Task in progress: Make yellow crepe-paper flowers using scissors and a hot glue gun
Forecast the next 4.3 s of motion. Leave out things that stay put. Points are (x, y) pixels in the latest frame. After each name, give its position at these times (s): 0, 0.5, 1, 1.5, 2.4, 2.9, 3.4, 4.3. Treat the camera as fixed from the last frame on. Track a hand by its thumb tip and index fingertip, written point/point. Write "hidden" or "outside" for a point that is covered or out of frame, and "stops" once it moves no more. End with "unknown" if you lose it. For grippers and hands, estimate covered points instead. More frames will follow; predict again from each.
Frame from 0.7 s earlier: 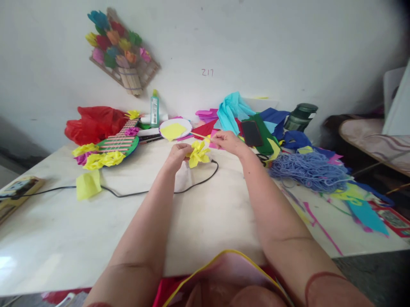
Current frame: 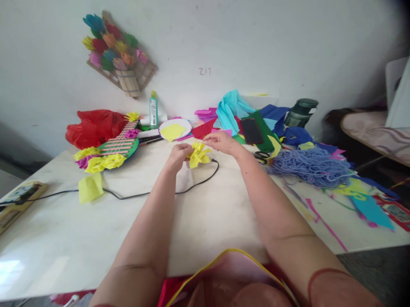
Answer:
thin wooden stick: (201, 142) (200, 143) (200, 144) (200, 143) (199, 144) (196, 144) (193, 143) (193, 144)

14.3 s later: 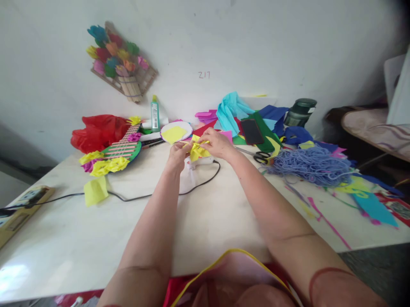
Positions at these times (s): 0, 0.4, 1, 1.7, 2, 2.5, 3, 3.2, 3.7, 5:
thin wooden stick: (194, 142) (193, 142) (192, 144) (193, 143) (191, 143) (192, 143) (192, 142) (194, 142) (197, 142) (213, 139)
right hand: (201, 144)/(197, 142) (202, 142)/(200, 145) (204, 143)/(200, 147) (201, 143)/(198, 146) (202, 142)/(198, 145) (202, 141)/(199, 141) (201, 140)/(199, 141) (202, 140)/(200, 139) (204, 139)/(203, 140) (212, 141)/(215, 147)

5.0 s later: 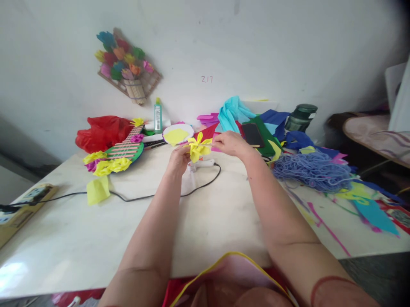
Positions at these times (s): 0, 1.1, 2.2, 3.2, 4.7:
thin wooden stick: (215, 142) (217, 132) (214, 134) (208, 136) (206, 137)
left hand: (192, 147)/(192, 143) (201, 149)/(201, 144) (200, 148)/(193, 143) (201, 150)/(199, 148) (200, 148)/(199, 149)
right hand: (214, 144)/(216, 149) (212, 140)/(217, 144) (212, 143)/(210, 145) (210, 147)/(211, 149) (204, 147)/(206, 148)

